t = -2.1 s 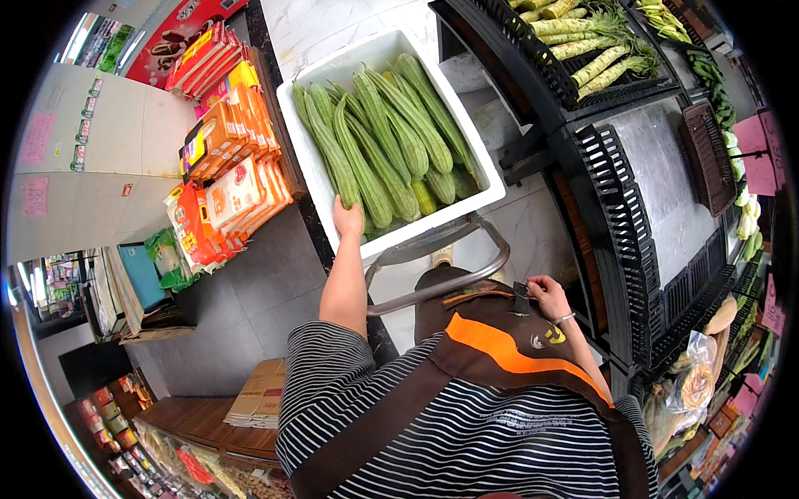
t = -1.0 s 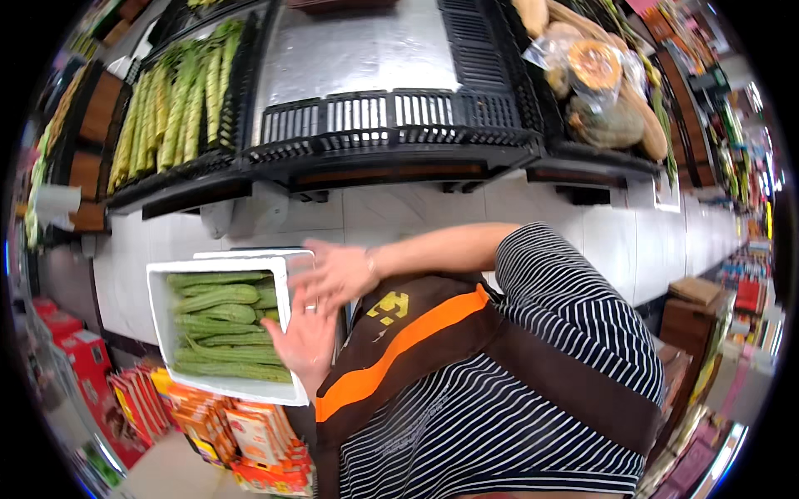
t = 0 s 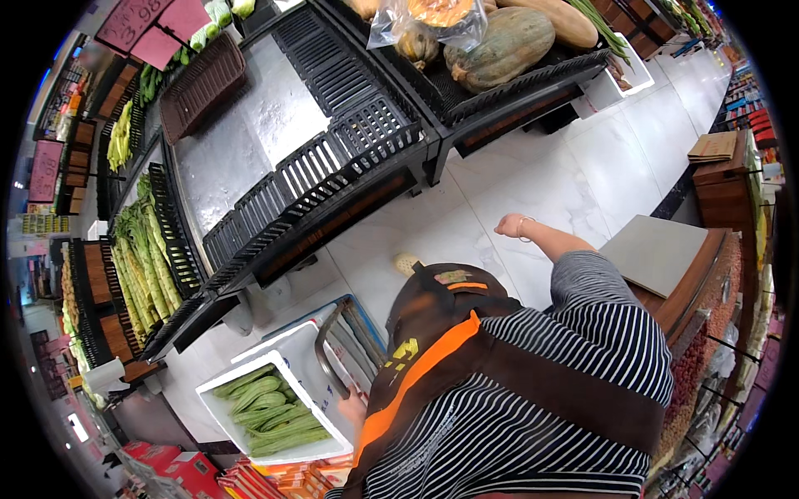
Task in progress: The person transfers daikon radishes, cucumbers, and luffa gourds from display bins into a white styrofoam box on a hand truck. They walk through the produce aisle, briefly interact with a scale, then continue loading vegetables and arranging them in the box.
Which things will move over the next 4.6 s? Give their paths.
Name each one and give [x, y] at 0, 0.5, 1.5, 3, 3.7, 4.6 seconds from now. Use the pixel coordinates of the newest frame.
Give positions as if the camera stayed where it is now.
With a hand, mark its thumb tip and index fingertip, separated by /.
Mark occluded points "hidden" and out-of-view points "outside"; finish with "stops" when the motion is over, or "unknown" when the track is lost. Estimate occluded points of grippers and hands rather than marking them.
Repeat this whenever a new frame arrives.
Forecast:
hand truck with metal handle: [347, 349] [356, 357] [361, 333] [358, 352] [358, 352] [346, 365]
white foam box with green lettering: hidden hidden [478, 134] [494, 201] [496, 201] [495, 268]
left hand: [351, 385]/[354, 388] [353, 376]/[347, 385] [343, 418]/[343, 420] [347, 387]/[344, 392] [340, 388]/[336, 393] [347, 384]/[340, 389]
right hand: [494, 231]/[500, 231] [510, 248]/[513, 243] [456, 142]/[453, 136] [524, 205]/[520, 198] [517, 251]/[513, 246] [507, 242]/[498, 218]

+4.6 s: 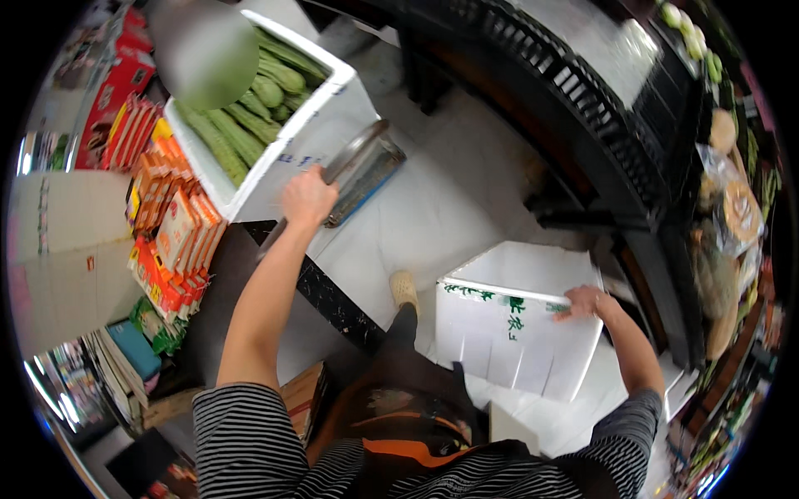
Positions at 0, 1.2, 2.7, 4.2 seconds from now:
hand truck with metal handle: [356, 175] [324, 198] [324, 198] [245, 121]
white foam box with green lettering: [518, 318] hidden [191, 91] [170, 55]
left hand: [332, 183]/[319, 176] [355, 312]/[375, 314] [354, 267]/[340, 269] [231, 142]/[234, 144]

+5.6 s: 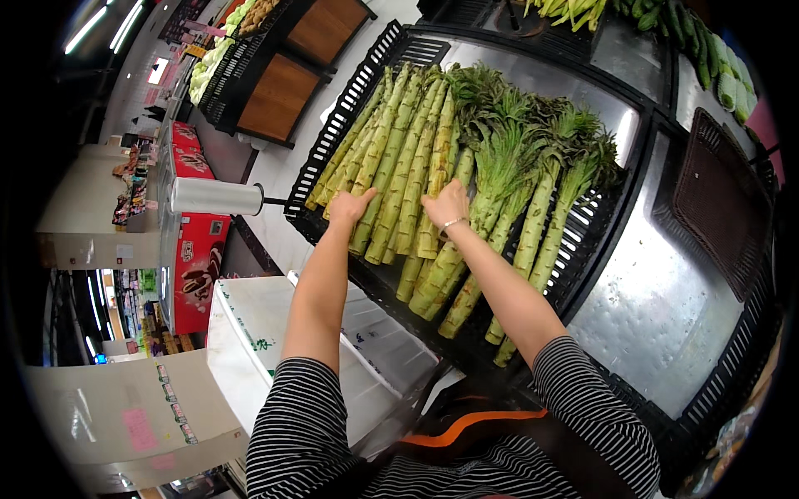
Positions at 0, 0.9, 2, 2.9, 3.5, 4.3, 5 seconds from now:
bunch of celtuce stalks: [415, 162] [403, 169] [401, 173] [432, 167] [412, 232] [218, 432] [270, 393]
left hand: [376, 192]/[341, 189] [369, 215]/[370, 210] [379, 209]/[382, 213] [426, 192]/[427, 191] [440, 357]/[382, 294] [267, 462]/[236, 439] [294, 442]/[278, 409]
right hand: [426, 197]/[453, 186] [413, 195]/[443, 180] [412, 179]/[420, 183] [460, 145]/[437, 151] [452, 285]/[430, 244] [221, 442]/[218, 417] [271, 417]/[284, 395]

